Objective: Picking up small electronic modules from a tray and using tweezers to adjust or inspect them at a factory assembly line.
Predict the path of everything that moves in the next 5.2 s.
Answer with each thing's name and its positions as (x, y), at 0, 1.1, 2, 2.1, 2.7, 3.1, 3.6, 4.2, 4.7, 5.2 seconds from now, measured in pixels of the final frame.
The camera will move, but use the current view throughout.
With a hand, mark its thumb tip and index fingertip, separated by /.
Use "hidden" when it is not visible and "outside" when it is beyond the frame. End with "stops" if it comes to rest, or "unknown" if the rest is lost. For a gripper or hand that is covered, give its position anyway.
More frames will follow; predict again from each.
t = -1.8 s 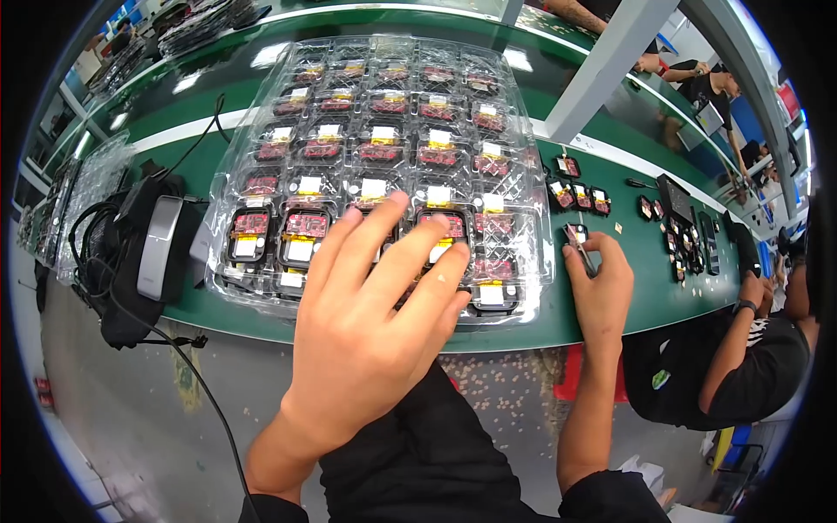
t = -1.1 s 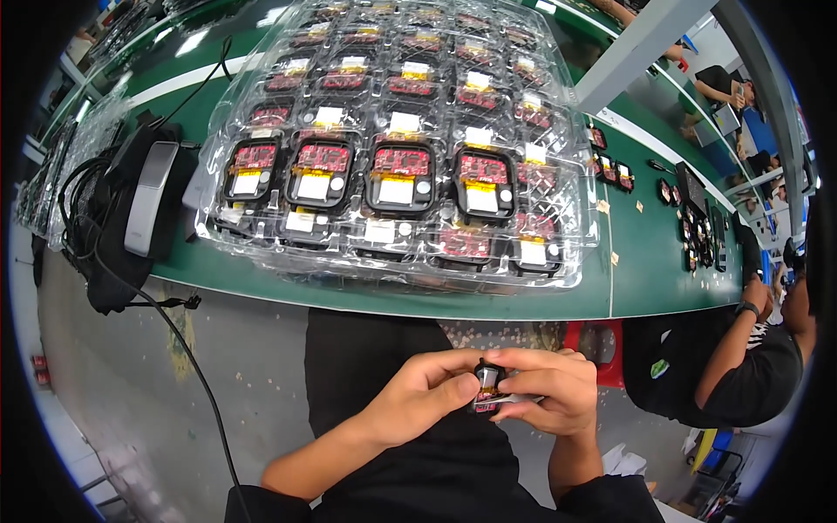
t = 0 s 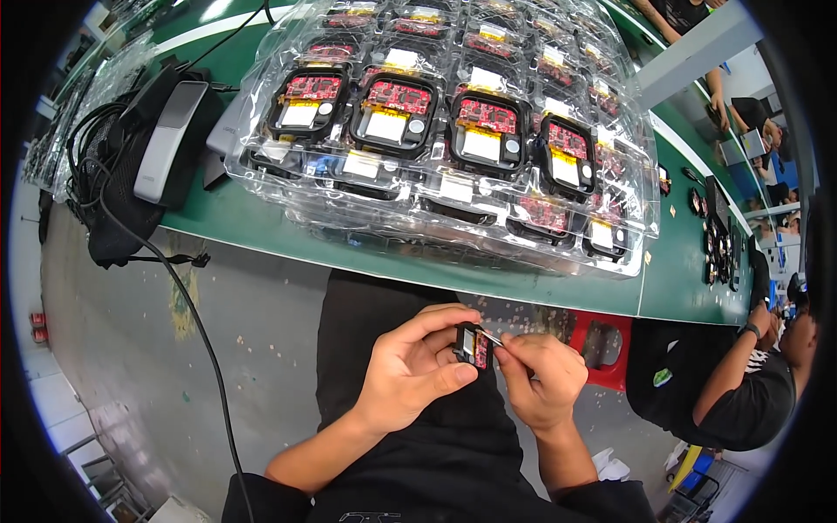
metal tweezers: (497, 341) hidden (611, 245) (608, 243) (589, 253) (591, 260) (579, 252) (655, 184) (617, 164) (668, 223)
black module with red circuit board: (475, 346) (512, 384) (617, 181) (616, 180) (611, 174) (606, 178) (607, 183) stops
left hand: (472, 374)/(472, 313) (503, 385)/(515, 356) (501, 379)/(509, 352) (501, 380)/(510, 354) (528, 302)/(558, 273) (521, 216)/(547, 167) (523, 221)/(540, 177) (501, 211)/(525, 171) (492, 210)/(510, 170) (498, 206)/(506, 167)
right hand: (494, 348)/(506, 342) (497, 409)/(524, 364) (617, 255)/(629, 204) (614, 257)/(627, 203) (589, 273)/(611, 193) (603, 283)/(609, 205) (595, 283)/(606, 210) (648, 196)/(654, 177) (602, 157)/(612, 139) (656, 220)/(664, 205)

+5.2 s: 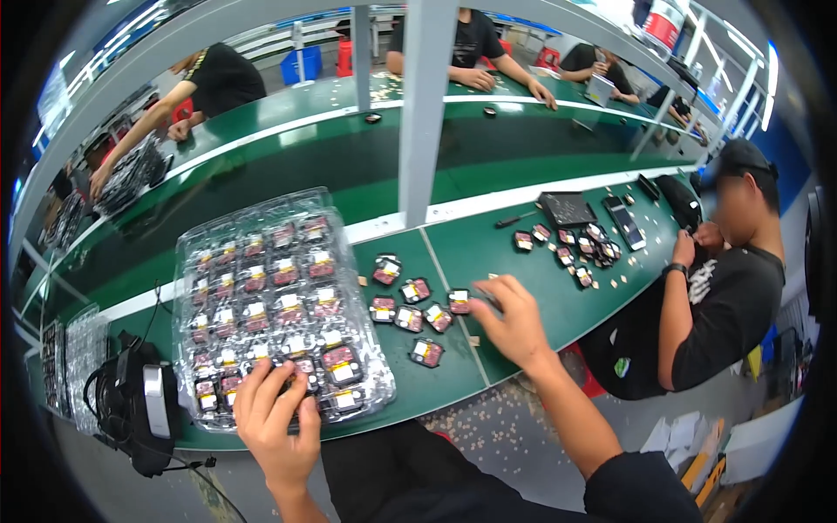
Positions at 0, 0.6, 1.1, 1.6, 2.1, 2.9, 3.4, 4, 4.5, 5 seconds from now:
metal tweezers: (487, 297) (514, 369) (435, 434) (440, 450) (453, 452) (445, 450) (437, 450) (416, 454) (398, 457) (401, 463)
bunch of black and red modules: (588, 250) (588, 250) (588, 250) (580, 258) (514, 276) (476, 302) stops
small bunch of black and red modules: (531, 238) (531, 238) (531, 238) (531, 238) (531, 238) (524, 232) (500, 242) (486, 244) stops
left hand: (304, 400)/(300, 378) (392, 452)/(377, 428) (437, 451)/(446, 452) (431, 467)/(439, 469) (441, 469)/(448, 470) (434, 468)/(440, 470) (427, 467)/(432, 470) (408, 471)/(420, 471) (397, 475)/(415, 476) (435, 478)/(435, 453)
right hand: (471, 304)/(477, 284) (500, 376)/(485, 368) (571, 271)/(591, 236) (574, 264)/(584, 234) (503, 303)/(518, 254) (524, 245)/(540, 217) (497, 254)/(493, 237) (510, 219)/(500, 211) (457, 352)/(458, 334) (435, 406)/(428, 399)

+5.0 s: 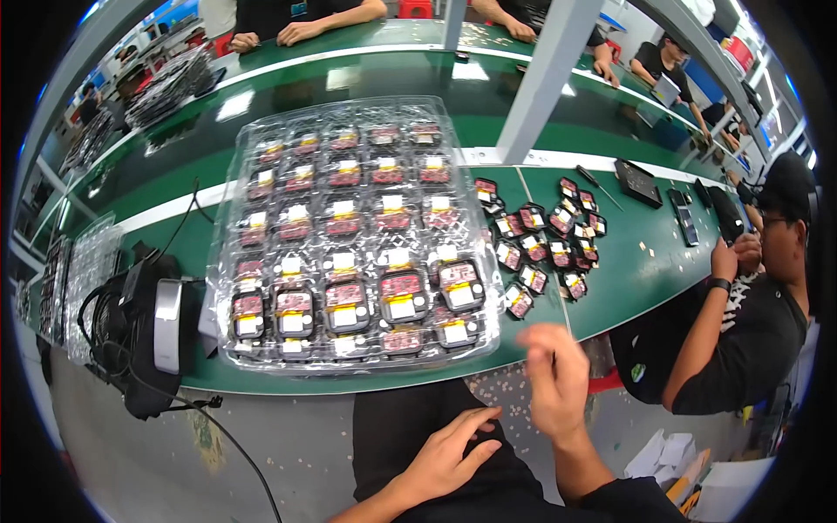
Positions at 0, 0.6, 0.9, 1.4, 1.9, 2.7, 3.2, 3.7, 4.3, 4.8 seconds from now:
metal tweezers: (461, 422) (475, 431) (483, 436) (425, 414) (427, 415) (424, 413) (423, 420) (544, 301) stops
black module with red circuit board: (518, 301) (498, 381) (429, 425) (402, 422) (399, 425) (399, 421) (386, 439) (246, 379) (246, 248) (250, 255)
left hand: (496, 442)/(498, 413) (457, 445)/(456, 411) (437, 446)/(425, 396) (394, 439)/(393, 396) (394, 441)/(395, 399) (395, 436)/(394, 398) (378, 461)/(368, 411) (277, 414)/(226, 393) (259, 280)/(252, 265) (267, 280)/(255, 274)
right hand: (522, 356)/(515, 347) (489, 399)/(516, 367) (438, 455)/(458, 409) (436, 422)/(437, 408) (436, 419)/(436, 411) (434, 416)/(435, 410) (441, 421)/(442, 409) (532, 299)/(541, 279) (533, 299)/(543, 284) (534, 302)/(546, 290)

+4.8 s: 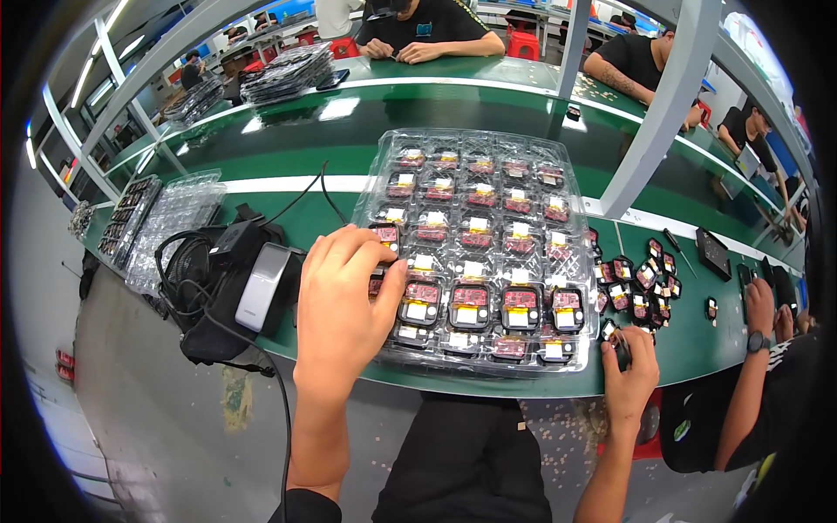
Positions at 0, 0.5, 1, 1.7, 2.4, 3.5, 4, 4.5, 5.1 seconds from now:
metal tweezers: (623, 350) (622, 351) (583, 380) (510, 422) (504, 421) (504, 426) (506, 427) (499, 428) (608, 346)
black module with red circuit board: (612, 335) (613, 336) (599, 385) (482, 419) (486, 424) (485, 427) (490, 427) (486, 428) (455, 428)
left hand: (395, 267)/(385, 259) (399, 267)/(383, 267) (484, 441)/(483, 419) (493, 446)/(487, 400) (492, 448)/(488, 404) (492, 447)/(487, 406) (495, 447)/(491, 406) (493, 449)/(489, 409) (454, 479)/(451, 404)
right hand: (609, 346)/(622, 337) (609, 347)/(622, 337) (579, 412)/(615, 382) (503, 430)/(513, 414) (509, 427)/(514, 415) (507, 430)/(510, 420) (512, 431)/(514, 423) (508, 438)/(509, 427) (598, 338)/(608, 313)

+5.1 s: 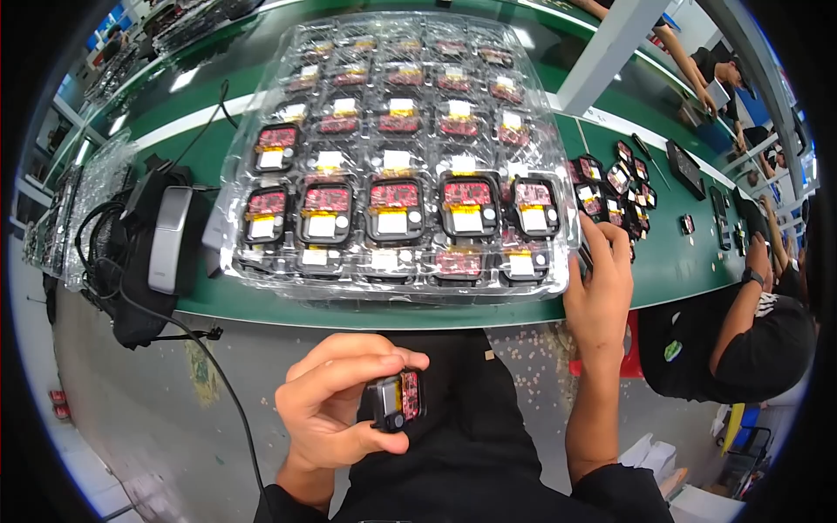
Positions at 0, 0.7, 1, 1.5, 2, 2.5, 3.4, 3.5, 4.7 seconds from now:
metal tweezers: (585, 261) (474, 365) (462, 365) (462, 361) (492, 359) (491, 376) stops
black module with red circuit board: (396, 399) (434, 383) (445, 385) (447, 379) (447, 382) stops
left hand: (414, 454)/(394, 354) (443, 425)/(425, 339) (455, 423)/(440, 347) (457, 414)/(441, 347) (456, 413)/(443, 345) (463, 415)/(452, 349) (465, 412)/(452, 353) stops
right hand: (572, 251)/(582, 222) (478, 371)/(484, 350) (469, 370)/(473, 352) (468, 367)/(470, 356) (477, 365)/(478, 336) (464, 381)/(464, 362) (463, 383)/(461, 367) (463, 383)/(461, 368) (473, 380)/(474, 369)

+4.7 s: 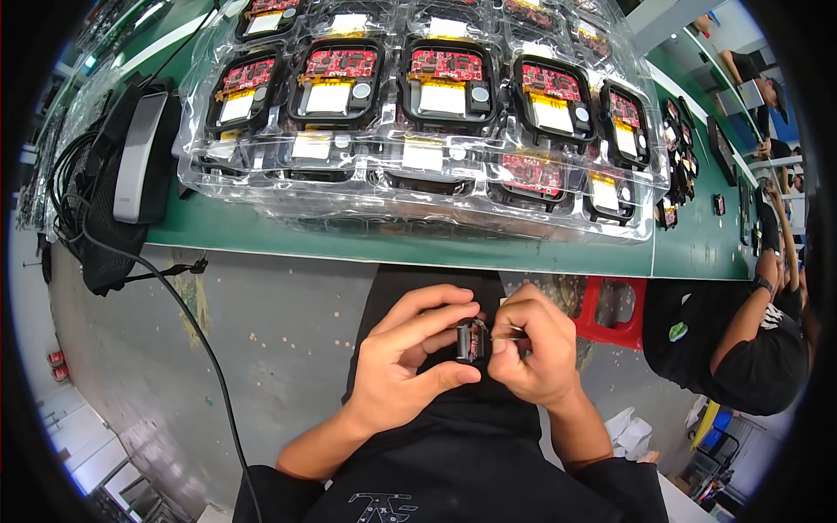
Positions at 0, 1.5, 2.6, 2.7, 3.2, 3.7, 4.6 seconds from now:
metal tweezers: (515, 337) (485, 323) (485, 321) stops
black module with red circuit board: (472, 341) (463, 336) stops
left hand: (478, 376)/(472, 304) (463, 365)/(461, 297) (467, 361)/(461, 296) (467, 358)/(460, 296) (464, 355)/(460, 295) (463, 355)/(458, 296) (469, 359)/(459, 296)

